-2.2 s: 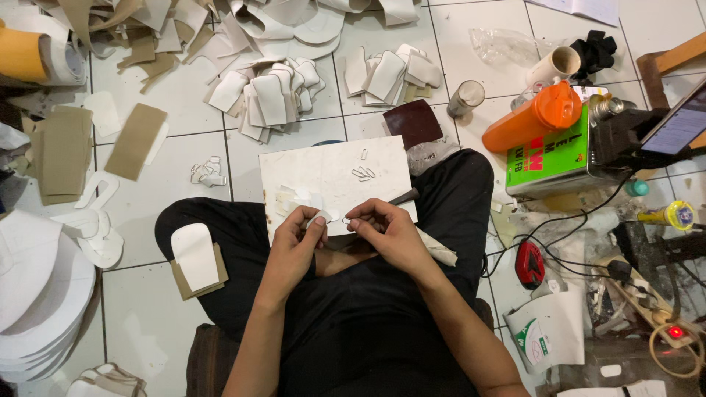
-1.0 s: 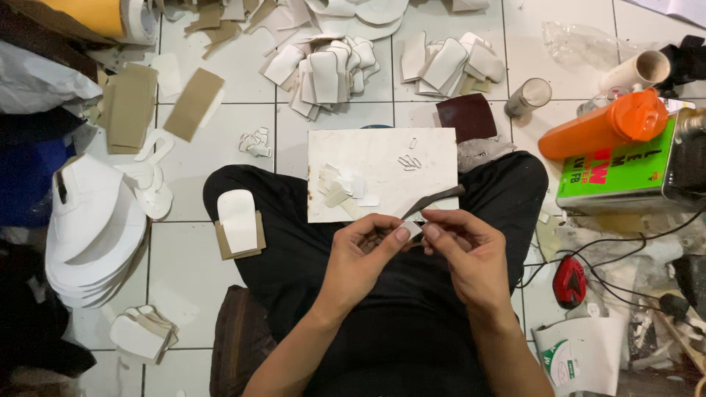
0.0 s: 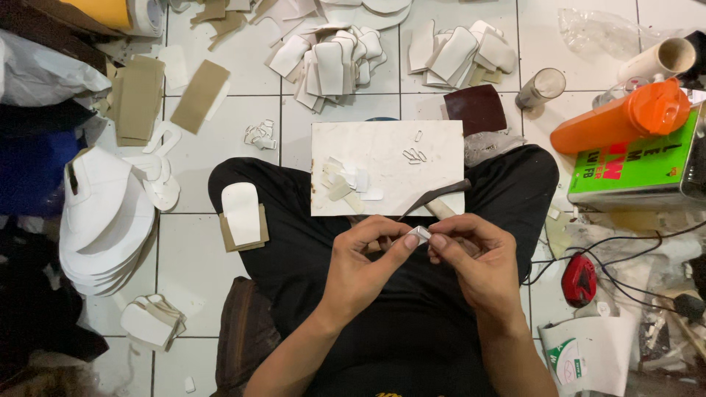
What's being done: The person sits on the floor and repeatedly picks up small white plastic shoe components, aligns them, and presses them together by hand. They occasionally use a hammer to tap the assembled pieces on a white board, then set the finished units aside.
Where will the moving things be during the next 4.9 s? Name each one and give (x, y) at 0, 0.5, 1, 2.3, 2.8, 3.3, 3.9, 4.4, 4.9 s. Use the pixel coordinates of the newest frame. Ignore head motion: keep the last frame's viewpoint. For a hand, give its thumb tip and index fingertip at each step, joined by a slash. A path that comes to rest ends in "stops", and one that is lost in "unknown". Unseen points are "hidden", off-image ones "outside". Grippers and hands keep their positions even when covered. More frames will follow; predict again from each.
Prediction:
small white tab: (418, 235) (405, 246) (409, 243) (416, 234) (420, 234) (420, 237) (421, 251) stops
small metal loop: (425, 232) (421, 242) (419, 239) hidden hidden hidden hidden hidden (416, 250)
left hand: (417, 237)/(414, 235) (416, 246)/(414, 244) (413, 243)/(418, 240) (423, 242)/(424, 223) (414, 236)/(393, 222) (416, 245)/(413, 235) (412, 256)/(410, 256) (412, 259)/(408, 258) (408, 259)/(398, 249)
right hand: (433, 237)/(436, 228) (428, 244)/(429, 238) (431, 237)/(425, 234) (438, 229)/(435, 229) (433, 235)/(428, 234) (421, 243)/(424, 243) (423, 259)/(428, 261) (426, 261)/(436, 261) (428, 258)/(440, 261)

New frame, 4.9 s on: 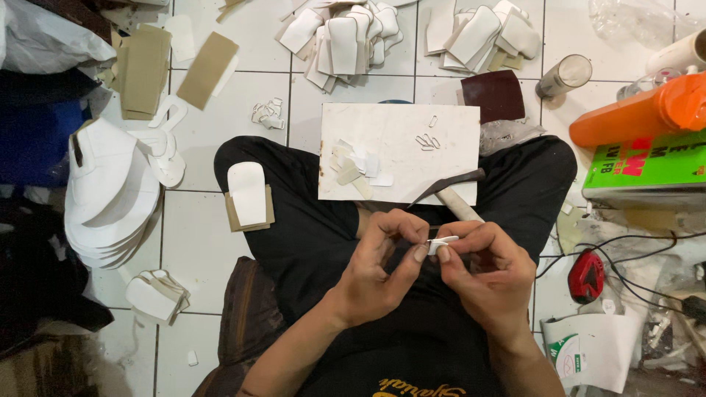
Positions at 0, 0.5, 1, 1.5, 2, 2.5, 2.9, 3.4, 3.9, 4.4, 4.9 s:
small white tab: (440, 243) (443, 243) (436, 242) (417, 240) (423, 232) (424, 226) (419, 231) (418, 229) (419, 252) (429, 238) (428, 240)
small metal loop: (429, 240) (427, 242) (426, 236) (425, 231) (424, 226) (423, 222) (419, 227) (418, 225) hidden hidden hidden
left hand: (421, 249)/(411, 239) (421, 244)/(433, 233) (425, 245)/(426, 241) (414, 240)/(410, 241) (419, 236)/(417, 233) (420, 234)/(418, 230) (414, 232)/(413, 234) (410, 230)/(408, 233) (413, 230)/(420, 240) (418, 240)/(418, 232) (411, 239)/(419, 237)
right hand: (441, 249)/(453, 252) (441, 248)/(481, 236) (441, 250)/(483, 248) (423, 240)/(426, 242) (434, 226)/(431, 229) (430, 225)/(431, 227) (419, 233)/(424, 231) (416, 234)/(420, 231) (420, 252)/(416, 235) (425, 242)/(436, 216) (421, 234)/(423, 238)

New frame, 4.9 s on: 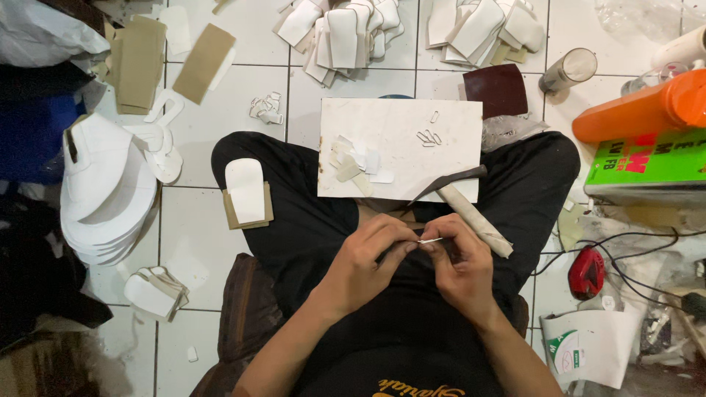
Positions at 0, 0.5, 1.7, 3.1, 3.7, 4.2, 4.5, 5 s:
small white tab: (430, 240) (430, 224) (423, 178) (421, 180) (411, 173) (379, 192) (430, 231) (440, 265)
hammer with pale handle: (461, 204) (461, 204) (455, 187) (451, 188) (470, 186) (459, 194) stops
left hand: (413, 240)/(421, 238) (417, 225)/(423, 220) (424, 176)/(422, 174) (421, 181)/(420, 177) (421, 181)/(424, 172) (395, 193)/(397, 194) (421, 229)/(433, 241) (421, 262)/(426, 260)
right hand: (422, 235)/(425, 239) (423, 229)/(447, 198) (454, 197)/(440, 205) (447, 195)/(440, 211) (463, 195)/(452, 209) (445, 195)/(461, 184) (427, 231)/(424, 223) (428, 265)/(441, 251)

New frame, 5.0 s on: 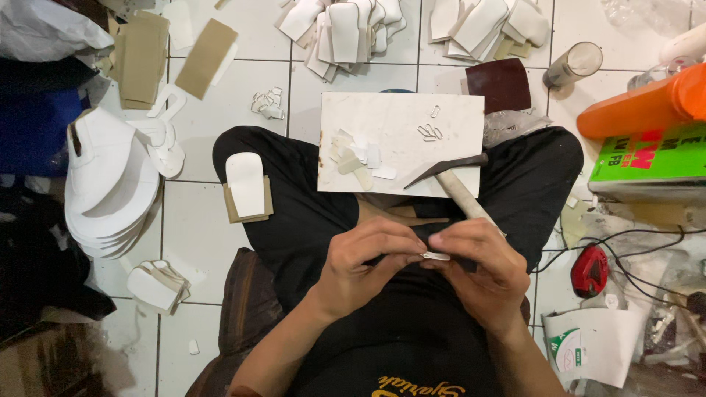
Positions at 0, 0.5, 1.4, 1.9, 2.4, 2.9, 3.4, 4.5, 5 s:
small white tab: (436, 256) (417, 241) (420, 228) (418, 222) (418, 232) (424, 224) (430, 227) (402, 202) (400, 212)
small metal loop: hidden hidden (419, 222) (417, 217) (419, 215) (421, 212) (418, 223) (388, 201) (389, 209)
left hand: (416, 253)/(421, 251) (408, 230)/(406, 238) (415, 232)/(410, 230) (419, 227)/(415, 222) (420, 235)/(416, 236) (417, 223)/(420, 222) (414, 226)/(411, 208) (389, 207)/(390, 198) (392, 213)/(391, 197)
right hand: (424, 257)/(436, 242) (419, 241)/(416, 235) (427, 233)/(430, 231) (425, 223)/(426, 224) (427, 222)/(424, 229) (432, 221)/(434, 216) (418, 231)/(425, 226) (401, 210)/(413, 183) (397, 223)/(408, 210)

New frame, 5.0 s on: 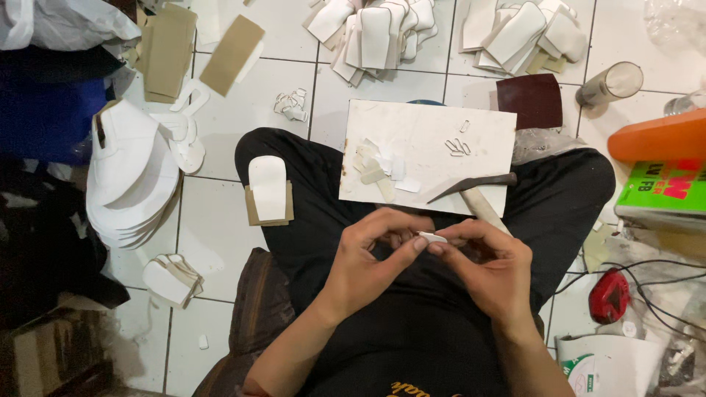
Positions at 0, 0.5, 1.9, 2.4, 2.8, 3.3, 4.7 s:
small white tab: (432, 237) (435, 250) (283, 101) hidden hidden hidden hidden
small metal loop: hidden hidden hidden hidden hidden (466, 149) (468, 230)
left hand: (427, 240)/(428, 224) (428, 244)/(435, 248) (290, 104)/(268, 99) (284, 93)/(284, 94) (398, 174)/(402, 161) (401, 173)/(402, 157) (463, 252)/(460, 240)
right hand: (427, 246)/(438, 233) (430, 257)/(441, 244) (486, 221)/(483, 216) (500, 213)/(499, 208) (470, 200)/(482, 187) (469, 154)/(471, 146) (472, 246)/(481, 232)

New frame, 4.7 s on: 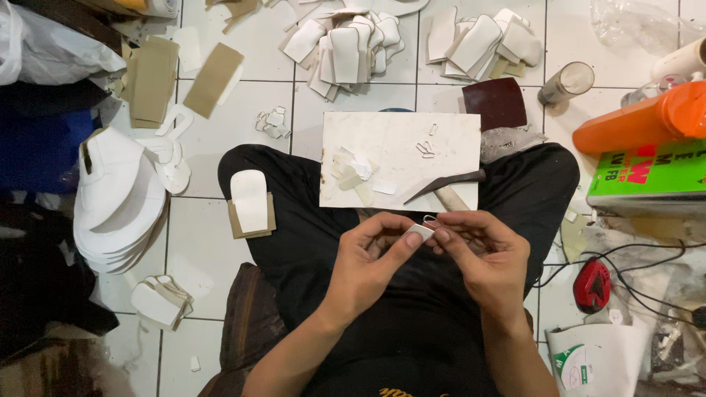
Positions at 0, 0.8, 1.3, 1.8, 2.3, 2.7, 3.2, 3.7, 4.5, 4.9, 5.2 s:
small white tab: (419, 233) (428, 247) (467, 256) (435, 242) (437, 249) (436, 258) (428, 256) (431, 252) (424, 250) (424, 247) (421, 238)
small metal loop: (430, 219) (431, 234) (413, 224) (423, 235) hidden hidden hidden hidden hidden hidden hidden
left hand: (422, 236)/(421, 227) (428, 243)/(424, 232) (407, 227)/(401, 224) (419, 250)/(413, 249) (433, 264)/(424, 235) (429, 264)/(432, 241) (430, 265)/(428, 237) (433, 268)/(429, 235) (402, 250)/(418, 242) (414, 253)/(413, 239) (415, 246)/(410, 238)
right hand: (435, 234)/(443, 220) (433, 238)/(439, 230) (441, 250)/(460, 249) (436, 245)/(443, 235) (436, 249)/(449, 241) (434, 256)/(444, 247) (434, 258)/(445, 245) (429, 257)/(437, 239) (418, 252)/(428, 238) (419, 248)/(441, 236) (405, 264)/(419, 243)

